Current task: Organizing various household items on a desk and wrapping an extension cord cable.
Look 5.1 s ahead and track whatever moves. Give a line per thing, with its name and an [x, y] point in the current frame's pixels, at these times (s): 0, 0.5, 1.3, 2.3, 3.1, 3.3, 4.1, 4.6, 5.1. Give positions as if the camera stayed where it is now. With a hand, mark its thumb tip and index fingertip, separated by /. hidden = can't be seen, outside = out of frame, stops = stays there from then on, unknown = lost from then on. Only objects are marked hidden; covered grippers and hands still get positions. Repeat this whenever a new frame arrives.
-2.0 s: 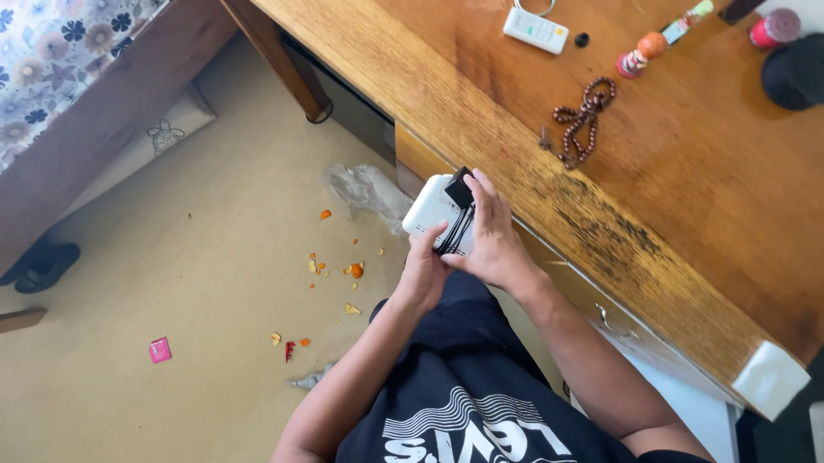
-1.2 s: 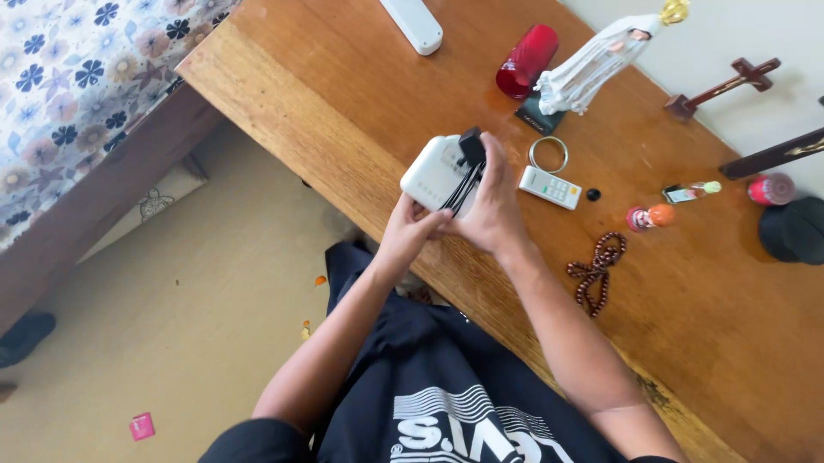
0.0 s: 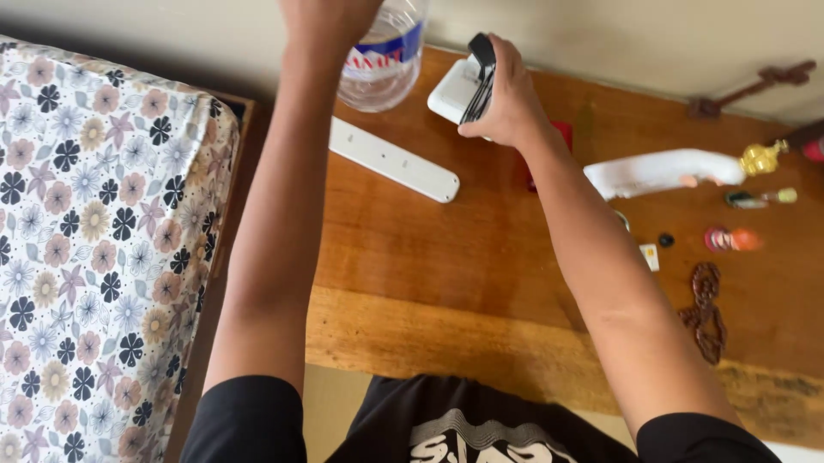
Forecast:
white router wrapped with black adapter cable: [465, 87] [441, 50] [353, 19] [353, 7] [373, 27] hidden hidden hidden hidden
white power strip with cord: [384, 158] [384, 158] [384, 158] [384, 158] [447, 143] [498, 178] [781, 395] outside [622, 313]
right hand: [461, 128]/[495, 30] [444, 106]/[457, 8] [371, 72]/outside [361, 76]/[393, 1] [481, 190]/[499, 153] [538, 231]/[560, 195] outside outside [742, 423]/[695, 403]

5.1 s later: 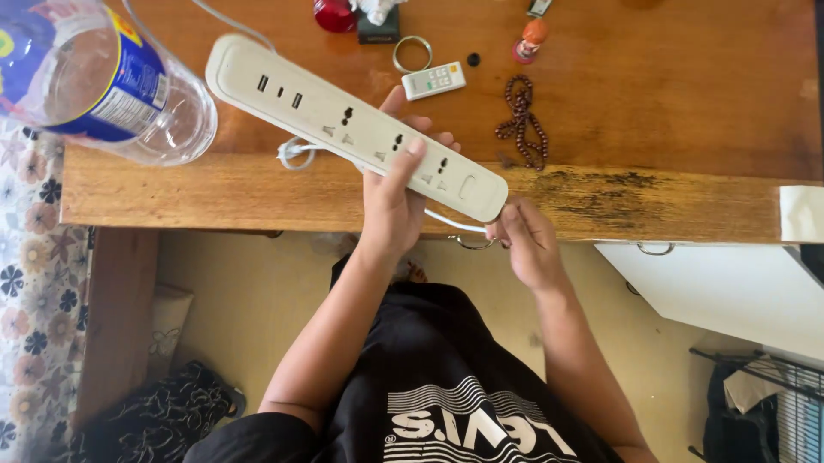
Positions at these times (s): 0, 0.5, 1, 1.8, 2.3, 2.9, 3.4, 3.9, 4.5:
white power strip with cord: [358, 129] [365, 159] [347, 226] [290, 204] [266, 192] [282, 209] [315, 212] [329, 227] [330, 152]
left hand: [435, 154]/[417, 94] [383, 160]/[404, 158] [373, 214]/[396, 186] [370, 196]/[364, 167] [349, 168]/[326, 131] [373, 233]/[379, 192] [364, 196]/[369, 159] [429, 313]/[412, 239] [372, 178]/[345, 103]
right hand: [510, 218]/[485, 219] [467, 239]/[483, 243] [429, 126]/[422, 146] [461, 160]/[457, 160] [396, 207]/[386, 210] [463, 181]/[464, 179] [409, 208]/[397, 175] [447, 167]/[432, 162] [410, 208]/[412, 219]

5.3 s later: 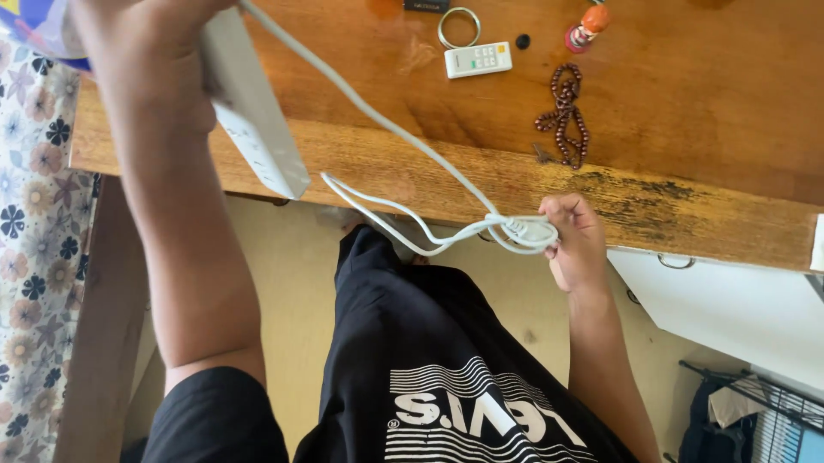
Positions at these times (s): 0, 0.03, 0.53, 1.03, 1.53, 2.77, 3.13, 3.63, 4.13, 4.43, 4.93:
white power strip with cord: [251, 103] [254, 104] [271, 126] [401, 201] [419, 208] [55, 131] [205, 166] [435, 213] [347, 191] [362, 202] [390, 216]
right hand: [555, 209]/[552, 210] [556, 214]/[551, 210] [510, 208]/[515, 198] [507, 181]/[500, 170] [497, 161]/[509, 143] [668, 343]/[657, 345] [595, 320]/[591, 316] [456, 222]/[444, 200] [474, 237]/[468, 231] [530, 198]/[534, 192] [486, 168]/[483, 185]

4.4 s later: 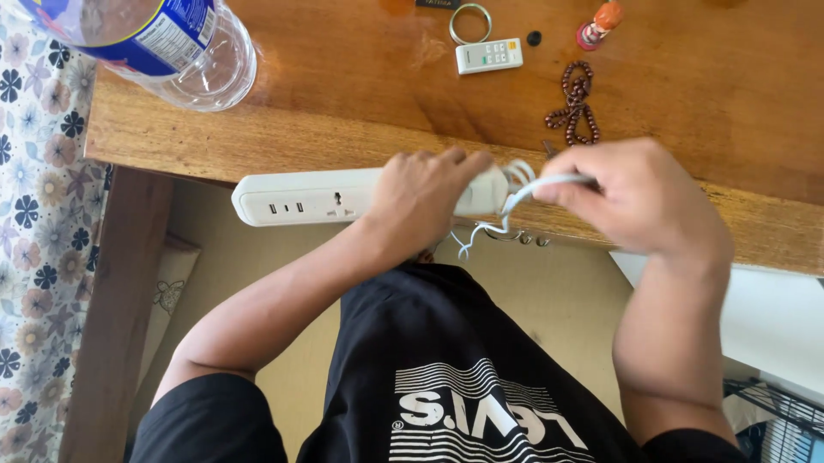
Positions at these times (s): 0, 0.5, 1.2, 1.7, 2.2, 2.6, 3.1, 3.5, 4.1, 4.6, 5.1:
white power strip with cord: [367, 195] [394, 211] [382, 217] [356, 183] [398, 242] [372, 170] [416, 234] [420, 190] [413, 164] [405, 220] [387, 148]
left hand: [450, 197]/[478, 155] [474, 217]/[484, 133] [465, 235]/[480, 191] [438, 173]/[402, 133] [483, 251]/[461, 199] [454, 176]/[410, 127] [484, 243]/[471, 188] [467, 199]/[428, 139] [436, 184]/[439, 105] [433, 238]/[475, 161] [416, 179]/[418, 99]
right hand: [534, 192]/[539, 186] [490, 163]/[488, 180] [507, 157]/[509, 147] [474, 219]/[475, 229] [510, 164]/[511, 158] [476, 229]/[470, 240] [518, 167]/[513, 159] [470, 209]/[453, 170] [481, 166]/[474, 185] [528, 142]/[524, 135] [489, 195]/[482, 214]

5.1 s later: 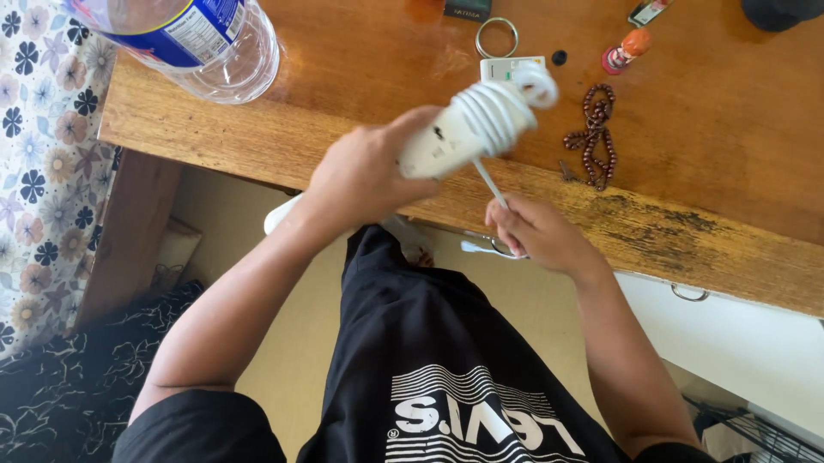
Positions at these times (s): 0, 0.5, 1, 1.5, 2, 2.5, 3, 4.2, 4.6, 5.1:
white power strip with cord: [406, 157] [436, 243] [351, 124] [458, 272] [433, 189] [471, 269] [459, 222] [443, 237] [445, 237] [429, 216]
left hand: [433, 192]/[442, 112] [461, 264]/[498, 190] [398, 140]/[385, 67] [470, 302]/[517, 226] [455, 208]/[467, 121] [492, 290]/[517, 221] [476, 244]/[471, 158] [472, 227]/[457, 160] [467, 190]/[484, 184] [445, 184]/[446, 171]
right hand: [503, 210]/[494, 229] [550, 167]/[544, 162] [519, 241]/[513, 250] [537, 158]/[528, 162] [582, 257]/[580, 243] [517, 158]/[507, 161] [505, 212]/[502, 223] [570, 171]/[604, 131] [504, 185]/[507, 146] [426, 214]/[422, 189]

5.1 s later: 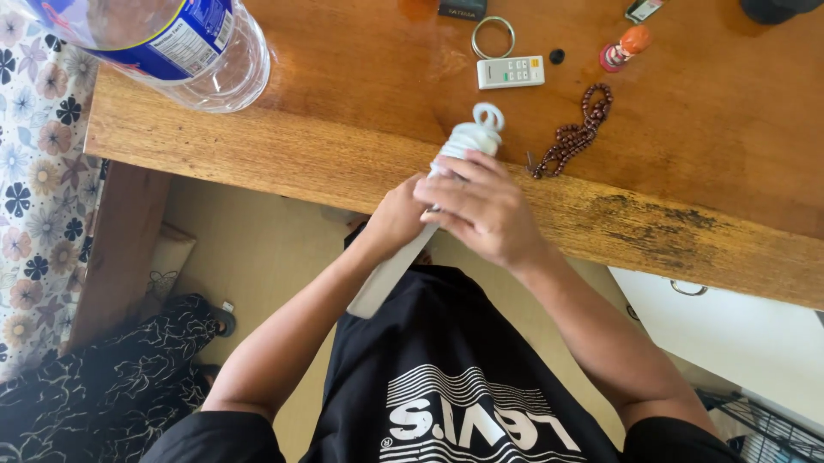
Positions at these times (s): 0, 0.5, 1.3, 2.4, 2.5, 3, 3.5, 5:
white power strip with cord: [422, 221] [400, 240] [399, 198] [367, 193] [364, 155] outside outside outside
left hand: [438, 187]/[439, 173] [457, 221]/[435, 185] [438, 169]/[426, 154] [420, 180]/[404, 139] [395, 183]/[385, 116] outside outside outside
right hand: [419, 220]/[415, 196] [439, 159]/[440, 148] [468, 228]/[470, 200] [423, 212]/[424, 141] [421, 186]/[431, 128] outside outside outside

